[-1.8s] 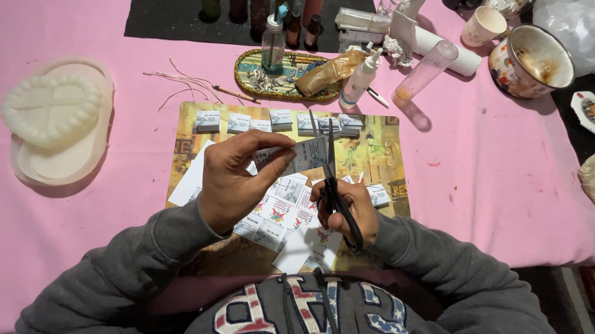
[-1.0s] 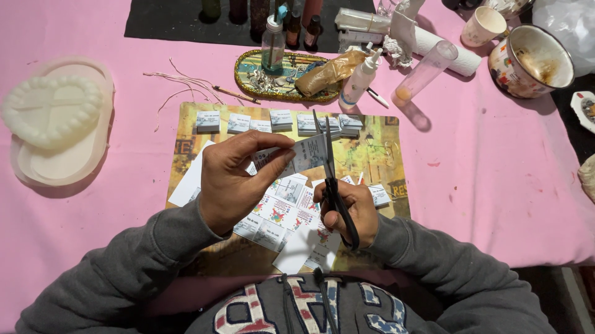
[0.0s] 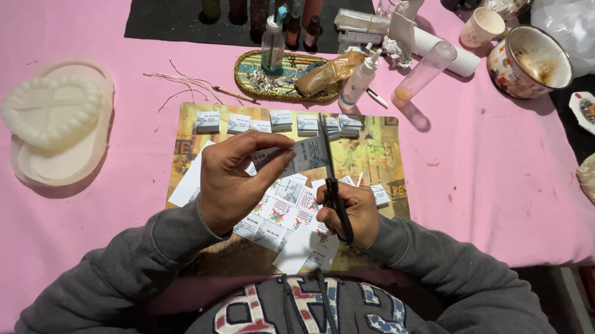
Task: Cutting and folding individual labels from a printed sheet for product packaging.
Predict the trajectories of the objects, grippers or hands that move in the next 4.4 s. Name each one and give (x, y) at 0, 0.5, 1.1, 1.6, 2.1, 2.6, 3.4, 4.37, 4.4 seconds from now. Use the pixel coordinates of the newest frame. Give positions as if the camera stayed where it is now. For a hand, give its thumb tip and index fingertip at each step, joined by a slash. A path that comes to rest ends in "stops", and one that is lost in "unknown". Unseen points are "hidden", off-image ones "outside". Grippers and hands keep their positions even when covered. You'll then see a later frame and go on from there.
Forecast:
black-handled scissors: (332, 184) (349, 178) (361, 164) (332, 182) (331, 182) (336, 174) (331, 185) stops
printed paper label: (296, 155) (293, 180) (318, 160) (301, 132) (302, 135) (291, 147) (291, 153) stops
left hand: (288, 159)/(290, 145) (303, 180)/(302, 144) (305, 175)/(301, 153) (292, 158)/(293, 134) (295, 161)/(294, 124) (277, 157)/(285, 141) (290, 159)/(291, 140) stops
right hand: (317, 214)/(320, 205) (322, 191)/(331, 171) (326, 187)/(337, 172) (339, 218)/(314, 183) (336, 217)/(313, 190) (344, 201)/(319, 183) (339, 224)/(314, 199) (337, 221)/(315, 193) (337, 221)/(315, 192)

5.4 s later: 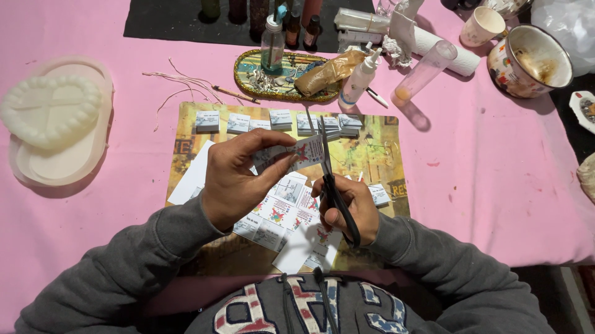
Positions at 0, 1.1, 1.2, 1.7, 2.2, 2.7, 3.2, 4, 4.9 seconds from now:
black-handled scissors: (329, 181) (331, 181) (331, 181) (334, 181) (317, 222) stops
printed paper label: (292, 155) (292, 155) (292, 155) (292, 155) (292, 148) (313, 158) (316, 168) (312, 159) (315, 162)
left hand: (291, 161)/(292, 141) (292, 162)/(291, 142) (292, 163)/(291, 142) (291, 161)/(290, 142) (292, 154)/(289, 124) (301, 170)/(305, 152) (305, 174)/(307, 157) (302, 169)/(302, 156) (302, 168)/(303, 160)
right hand: (336, 218)/(316, 194) (325, 214)/(321, 202) (325, 214)/(322, 203) (323, 209)/(323, 198) (346, 235)/(336, 207) (334, 150)/(336, 133) (328, 154)/(316, 160) (322, 166)/(323, 148) (323, 161)/(323, 149)

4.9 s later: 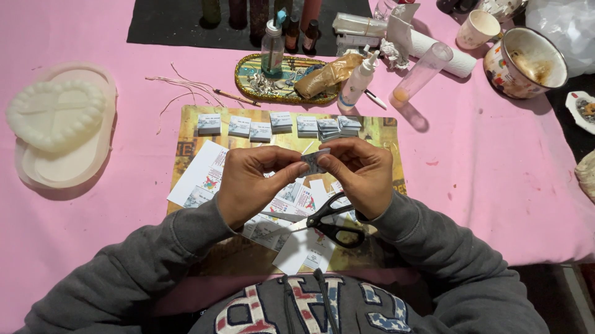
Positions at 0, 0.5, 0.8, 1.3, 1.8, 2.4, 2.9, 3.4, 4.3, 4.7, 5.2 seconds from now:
printed paper label: (314, 161) (312, 163) (311, 163) (314, 172) (318, 189) (325, 217) (311, 201) (316, 200) (325, 204) (340, 172) (367, 127)
left hand: (302, 168)/(303, 159) (300, 169)/(301, 162) (298, 166)/(298, 158) (302, 176)/(303, 167) (307, 217)/(304, 210) (324, 230)/(317, 215) (298, 200)/(295, 197) (304, 197)/(298, 196) (296, 202)/(293, 197) (284, 175)/(281, 174) (304, 202)/(288, 199)
right hand: (323, 161)/(323, 148) (324, 162)/(325, 154) (322, 166)/(325, 158) (321, 171)/(321, 163) (326, 215)/(326, 209) (343, 214)/(345, 205) (373, 181)/(371, 180) (333, 193)/(333, 189) (340, 200)/(346, 199) (357, 156)/(356, 158) (374, 117)/(380, 121)

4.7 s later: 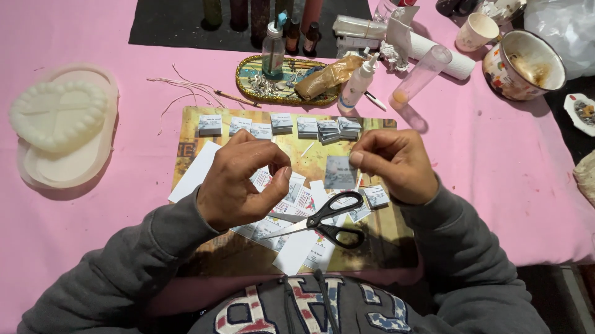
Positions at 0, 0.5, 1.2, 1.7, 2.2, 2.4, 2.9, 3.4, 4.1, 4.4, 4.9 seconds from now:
black-handled scissors: (317, 222) (317, 222) (317, 222) (317, 222) (317, 222) (316, 212) (345, 169) (427, 139) (395, 172) (346, 200) (324, 213)
printed paper label: (340, 173) (368, 127) stops
folded paper label: (376, 196) (376, 196) (376, 196) (376, 196) (376, 196) (376, 196) (376, 196) (376, 196) (354, 161) (317, 162) (301, 151)
left hand: (285, 175)/(282, 174) (305, 202)/(289, 200) (304, 186)/(307, 161) (312, 185)/(310, 165) (299, 187)/(303, 161) (304, 195)/(305, 168) (311, 162)/(307, 148) (377, 217)/(410, 186) (334, 179)/(341, 167) (299, 176)/(305, 170) (286, 169)/(292, 163)
right hand: (357, 156)/(356, 159) (374, 117)/(380, 121) (347, 176)/(343, 166) (343, 195)/(357, 179) (357, 206)/(352, 187) (352, 203)/(346, 190) (380, 145)/(379, 141) (441, 144)/(427, 142) (427, 169)/(416, 164) (377, 183)/(367, 183) (357, 192)/(363, 178)

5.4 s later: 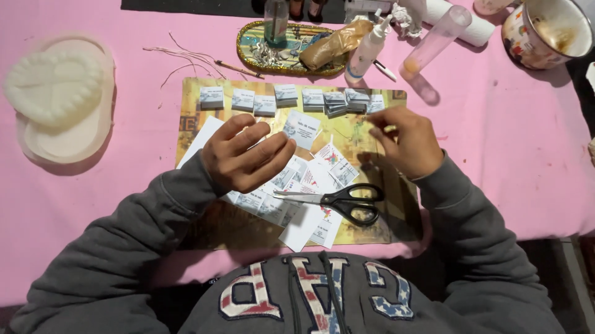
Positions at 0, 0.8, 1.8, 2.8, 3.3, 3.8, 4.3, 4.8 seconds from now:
folded paper label: (301, 129) (290, 123) (307, 166) (310, 150) (304, 152) (307, 149) (308, 158) (319, 149)
small stack of folded labels: (264, 106) (264, 106) (264, 106) (270, 111) (288, 127) (294, 152) (307, 161) (318, 153)
left hand: (283, 146)/(290, 140) (271, 140)/(281, 133) (290, 178)/(297, 171) (266, 125)/(273, 93) (282, 131)/(274, 127) (294, 158)/(291, 144) (294, 173)/(319, 149) (303, 160)/(313, 122)
right hand: (367, 137)/(366, 125) (330, 178)/(333, 154) (321, 157)/(314, 145) (317, 155)/(314, 132) (315, 156)/(319, 143) (317, 150)/(320, 139) (324, 148)/(321, 140) (329, 146)/(324, 138)

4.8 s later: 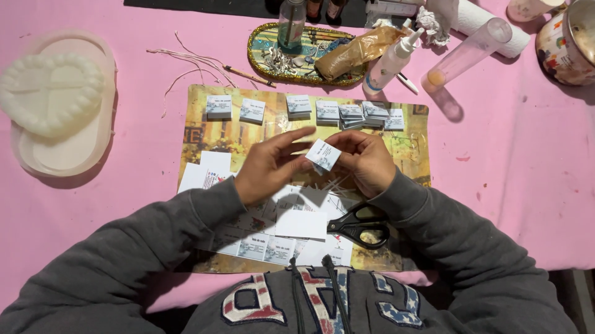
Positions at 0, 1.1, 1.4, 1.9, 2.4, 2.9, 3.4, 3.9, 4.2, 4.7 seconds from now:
printed paper label: (394, 119) (394, 119) (394, 119) (394, 119) (391, 120) (385, 116) (386, 116) (390, 117) (382, 119) (382, 119)
folded paper label: (323, 155) (306, 167) (280, 121) (280, 121) (273, 115) stops
small stack of folded labels: (322, 159) (306, 169) (280, 122) (280, 123) (273, 117) stops
white paper strip: (301, 224) (301, 224) (301, 224) (301, 224) (301, 224) (301, 224) (301, 224) (301, 224) (301, 224) (300, 211)
left hand: (307, 165)/(317, 130) (297, 158)/(301, 153) (276, 113)/(278, 111) (275, 110)/(272, 107) (219, 130)/(216, 104) (207, 124)/(204, 110) (245, 126)/(243, 99) (252, 127)/(253, 109) (251, 159)/(250, 137) (290, 213)/(294, 187)
right hand: (331, 153)/(327, 146) (319, 185)/(311, 167) (313, 180)/(303, 164) (311, 205)/(299, 197) (396, 128)/(404, 105) (387, 128)/(395, 120) (386, 129)/(394, 120) (401, 123)/(407, 114) (380, 189)/(377, 171) (355, 223)/(342, 200)

